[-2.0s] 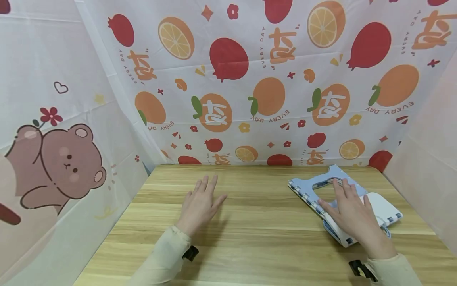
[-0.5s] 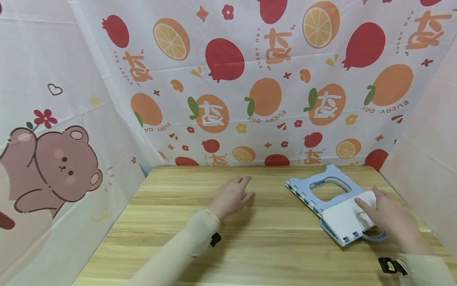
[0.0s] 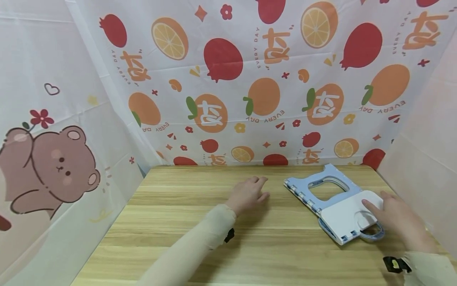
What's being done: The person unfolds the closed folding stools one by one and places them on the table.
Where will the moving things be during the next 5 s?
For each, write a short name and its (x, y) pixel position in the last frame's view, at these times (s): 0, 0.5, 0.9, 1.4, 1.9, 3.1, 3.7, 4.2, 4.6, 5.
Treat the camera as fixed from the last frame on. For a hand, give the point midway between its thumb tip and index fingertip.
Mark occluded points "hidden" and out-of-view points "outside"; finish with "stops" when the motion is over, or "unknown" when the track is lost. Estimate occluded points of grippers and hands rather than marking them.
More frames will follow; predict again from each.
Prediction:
blue and white folding stool: (336, 201) (337, 201) (337, 201) (337, 201) (338, 200) (331, 202) (323, 203) (316, 204) (311, 205) (306, 205)
left hand: (256, 188) (276, 191) (291, 195) (297, 196) (298, 198) (292, 200) (283, 202) (277, 203) (272, 205) (267, 207)
right hand: (363, 198) (365, 202) (364, 205) (362, 208) (361, 211) (353, 209) (343, 208) (335, 209) (329, 208) (323, 207)

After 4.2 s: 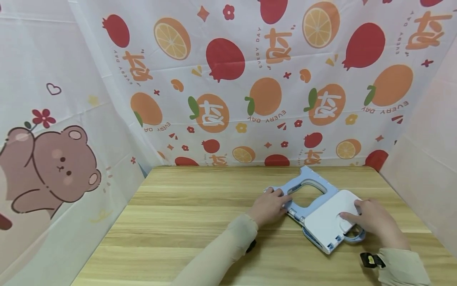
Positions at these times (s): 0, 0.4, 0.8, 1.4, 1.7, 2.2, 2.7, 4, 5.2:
blue and white folding stool: (318, 205) (313, 206) (308, 206) (299, 205) (294, 205) (287, 206) (278, 208) (264, 213) (269, 214)
left hand: (279, 204) (273, 206) (268, 208) (259, 210) (255, 211) (247, 215) (238, 218) (226, 232) (233, 239)
right hand: (337, 210) (331, 209) (325, 208) (315, 206) (309, 205) (300, 204) (291, 204) (280, 202) (296, 219)

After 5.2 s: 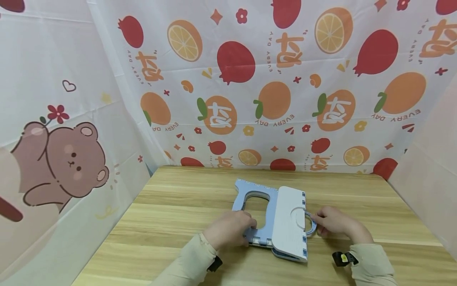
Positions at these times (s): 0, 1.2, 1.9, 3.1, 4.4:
blue and white folding stool: (275, 218) (285, 215) (288, 211) (294, 205) (298, 204)
left hand: (238, 241) (252, 242) (255, 238) (263, 238) (273, 244)
right hand: (302, 224) (313, 215) (314, 203) (321, 183) (317, 176)

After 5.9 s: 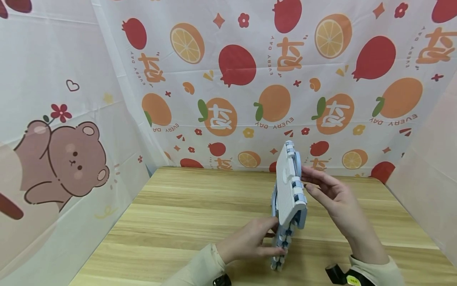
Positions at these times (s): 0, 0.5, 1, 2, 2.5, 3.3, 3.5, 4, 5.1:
blue and white folding stool: (288, 204) (282, 201) (282, 201) (281, 201) (280, 201) (276, 201) (275, 201) (274, 202) (272, 203)
left hand: (275, 241) (271, 233) (269, 232) (268, 232) (260, 232) (248, 234) (246, 236) (241, 235) (241, 237)
right hand: (294, 178) (283, 204) (271, 224) (271, 226) (274, 226) (279, 228) (279, 227) (279, 227) (277, 230)

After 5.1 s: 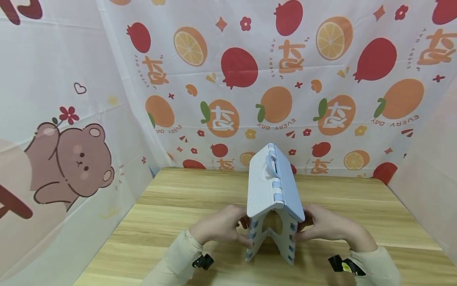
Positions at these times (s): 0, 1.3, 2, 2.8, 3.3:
left hand: (243, 236) (253, 167) (258, 171) (257, 174) (258, 179)
right hand: (279, 229) (275, 170) (268, 171) (269, 174) (267, 180)

